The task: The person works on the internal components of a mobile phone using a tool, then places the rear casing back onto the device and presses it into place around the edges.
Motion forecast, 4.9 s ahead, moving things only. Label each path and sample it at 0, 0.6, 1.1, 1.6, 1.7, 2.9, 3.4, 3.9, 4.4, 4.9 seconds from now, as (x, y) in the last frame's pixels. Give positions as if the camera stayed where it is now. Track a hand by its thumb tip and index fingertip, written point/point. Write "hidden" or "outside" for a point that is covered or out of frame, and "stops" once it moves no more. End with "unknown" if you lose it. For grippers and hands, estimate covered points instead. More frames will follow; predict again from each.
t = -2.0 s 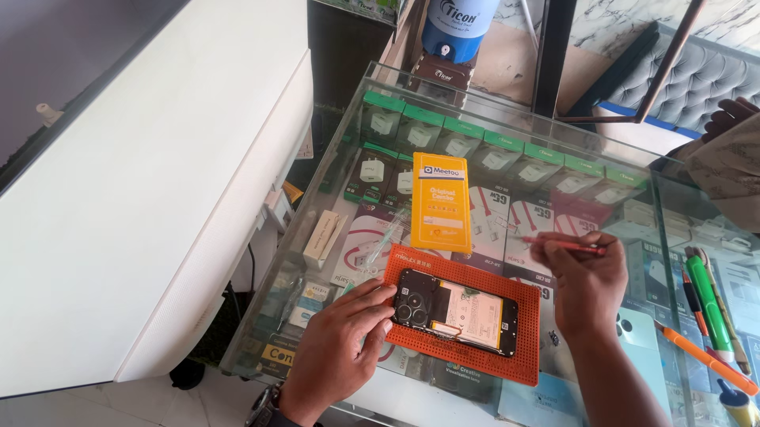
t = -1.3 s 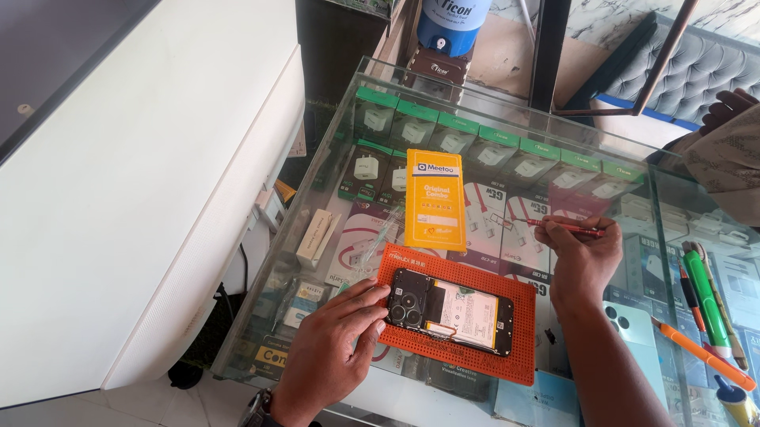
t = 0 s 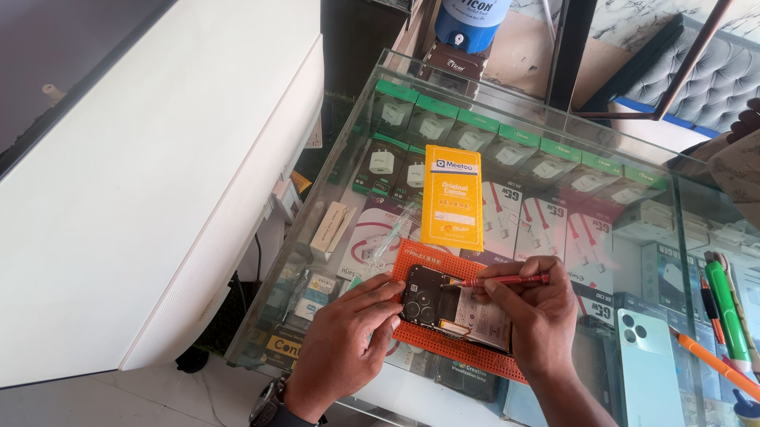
red precision screwdriver: (496, 281) (494, 283) (476, 285) (463, 265) (454, 275) (517, 235) (553, 226) (552, 226) (553, 226) (555, 236)
right hand: (495, 282)/(523, 274) (492, 286)/(519, 277) (468, 287)/(474, 277) (452, 272)/(475, 248) (452, 286)/(452, 263) (512, 235)/(523, 228) (547, 225)/(576, 220) (547, 226)/(577, 222) (547, 224)/(577, 222) (548, 233)/(580, 230)

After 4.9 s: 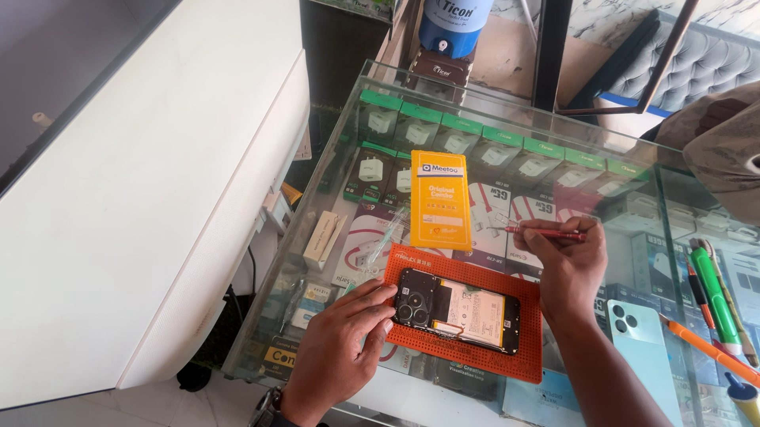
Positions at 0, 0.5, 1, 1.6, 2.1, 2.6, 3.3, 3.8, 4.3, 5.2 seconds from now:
red precision screwdriver: (540, 232) (464, 282) (449, 289) (452, 289) (453, 288) (448, 292) (407, 278) (405, 280) (453, 264) (532, 236)
left hand: (388, 322)/(390, 314) (387, 324)/(389, 315) (386, 326)/(392, 313) (388, 325)/(393, 301) stops
right hand: (534, 230)/(564, 226) (465, 285)/(492, 273) (446, 292)/(472, 283) (447, 294)/(470, 283) (450, 292)/(477, 282) (438, 297)/(464, 284) (394, 294)/(410, 263) (396, 297)/(411, 260) (395, 274)/(410, 271) (539, 222)/(547, 220)

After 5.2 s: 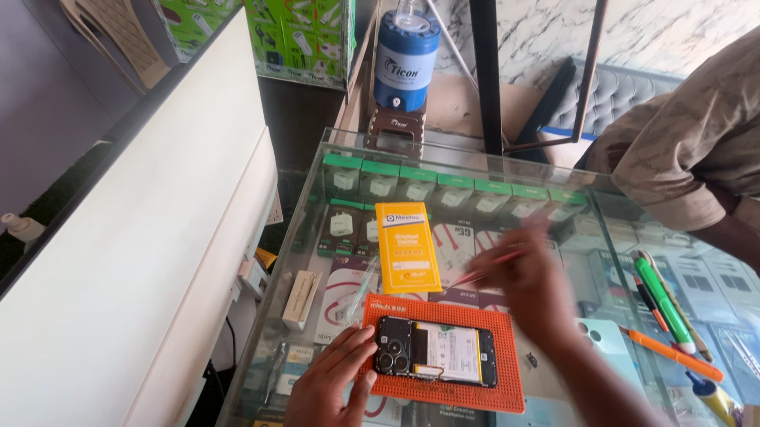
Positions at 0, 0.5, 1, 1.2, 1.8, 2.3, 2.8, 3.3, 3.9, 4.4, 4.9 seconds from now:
red precision screwdriver: (487, 268) (501, 259) (491, 259) (489, 259) (498, 265) (464, 310) (427, 312) (428, 313) (426, 315) (388, 316) hidden
left hand: (370, 369)/(371, 345) (362, 334)/(357, 307) (355, 334)/(351, 307) (356, 335)/(351, 306) (355, 333)/(350, 307) (367, 348)/(374, 325) stops
right hand: (490, 255)/(497, 252) (498, 257)/(518, 251) (490, 260)/(506, 252) (488, 261)/(503, 253) (495, 266)/(512, 258) (459, 312)/(480, 302) (421, 318)/(440, 305) (423, 317)/(443, 305) (418, 320)/(437, 307) (388, 319)/(395, 309) (379, 313)/(383, 287)

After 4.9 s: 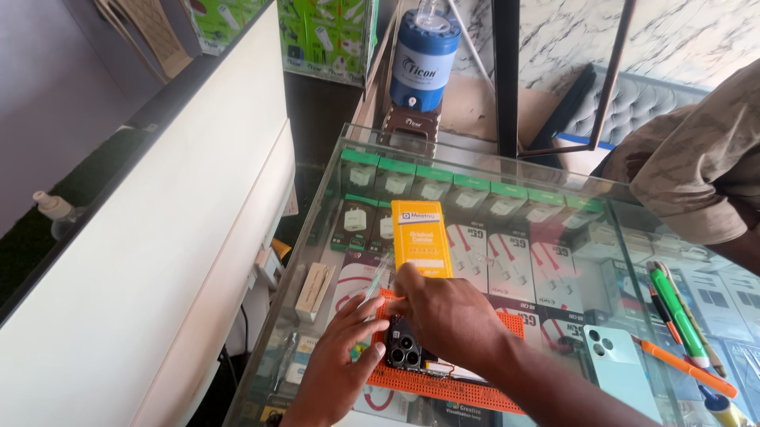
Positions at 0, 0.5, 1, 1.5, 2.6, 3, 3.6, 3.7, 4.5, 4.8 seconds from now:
red precision screwdriver: hidden hidden hidden hidden (491, 268) (493, 264) (536, 262) (526, 257) (520, 258) (519, 259)
right hand: (398, 310)/(403, 285) (399, 317)/(395, 291) (398, 319)/(395, 291) (406, 328)/(399, 295) (492, 276)/(492, 271) (497, 267)/(496, 263) (559, 239)/(552, 234) (562, 245)/(562, 244) (524, 258)/(544, 243) (523, 259)/(542, 244)

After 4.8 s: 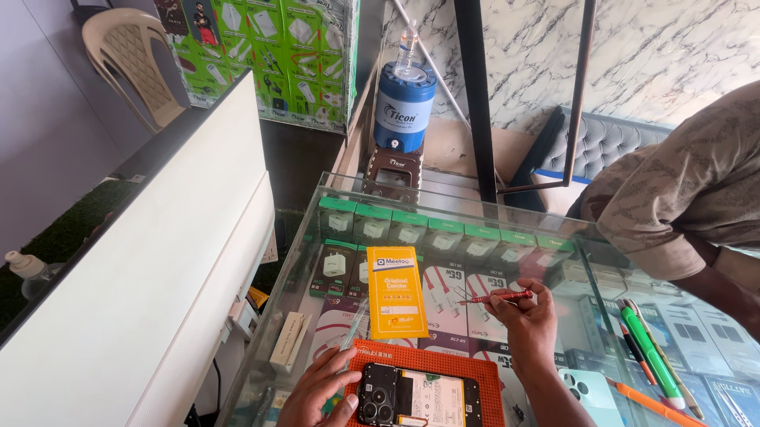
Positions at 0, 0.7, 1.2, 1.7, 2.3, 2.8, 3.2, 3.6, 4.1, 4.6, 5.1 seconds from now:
red precision screwdriver: (496, 298) (498, 301) (468, 348) (440, 375) (439, 376) (436, 379) hidden hidden hidden hidden hidden
right hand: (500, 298)/(518, 282) (502, 302)/(521, 285) (467, 354)/(483, 327) (445, 382)/(461, 351) (444, 380)/(458, 349) (432, 390)/(445, 358) (405, 406)/(382, 397) (397, 390)/(418, 371) (396, 391)/(414, 374) (406, 400)/(406, 382) (399, 389)/(410, 370)

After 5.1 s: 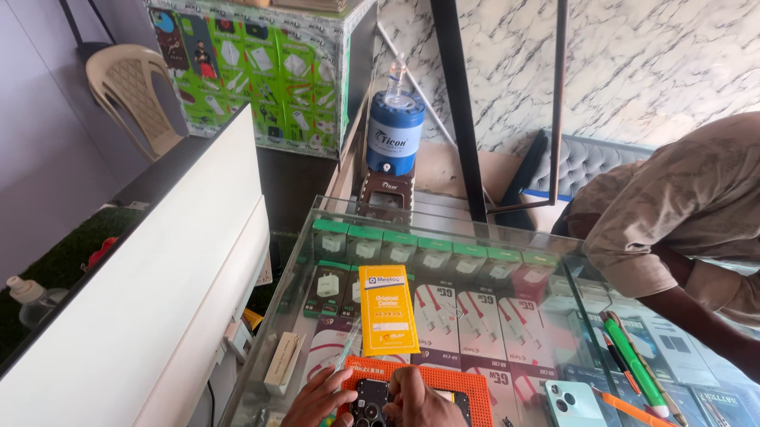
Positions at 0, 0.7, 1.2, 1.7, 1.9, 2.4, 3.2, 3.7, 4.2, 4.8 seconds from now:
red precision screwdriver: hidden (486, 317) (482, 318) (483, 333) (480, 349) (519, 415) (520, 418) (521, 418) (520, 418) (515, 401)
right hand: (391, 407)/(401, 387) (481, 315)/(504, 312) (478, 315)/(501, 311) (480, 331)/(505, 327) (477, 349)/(502, 343) (514, 409)/(546, 408) (511, 415)/(540, 414) (513, 418)/(542, 417) (515, 417)/(544, 416) (508, 398)/(539, 403)

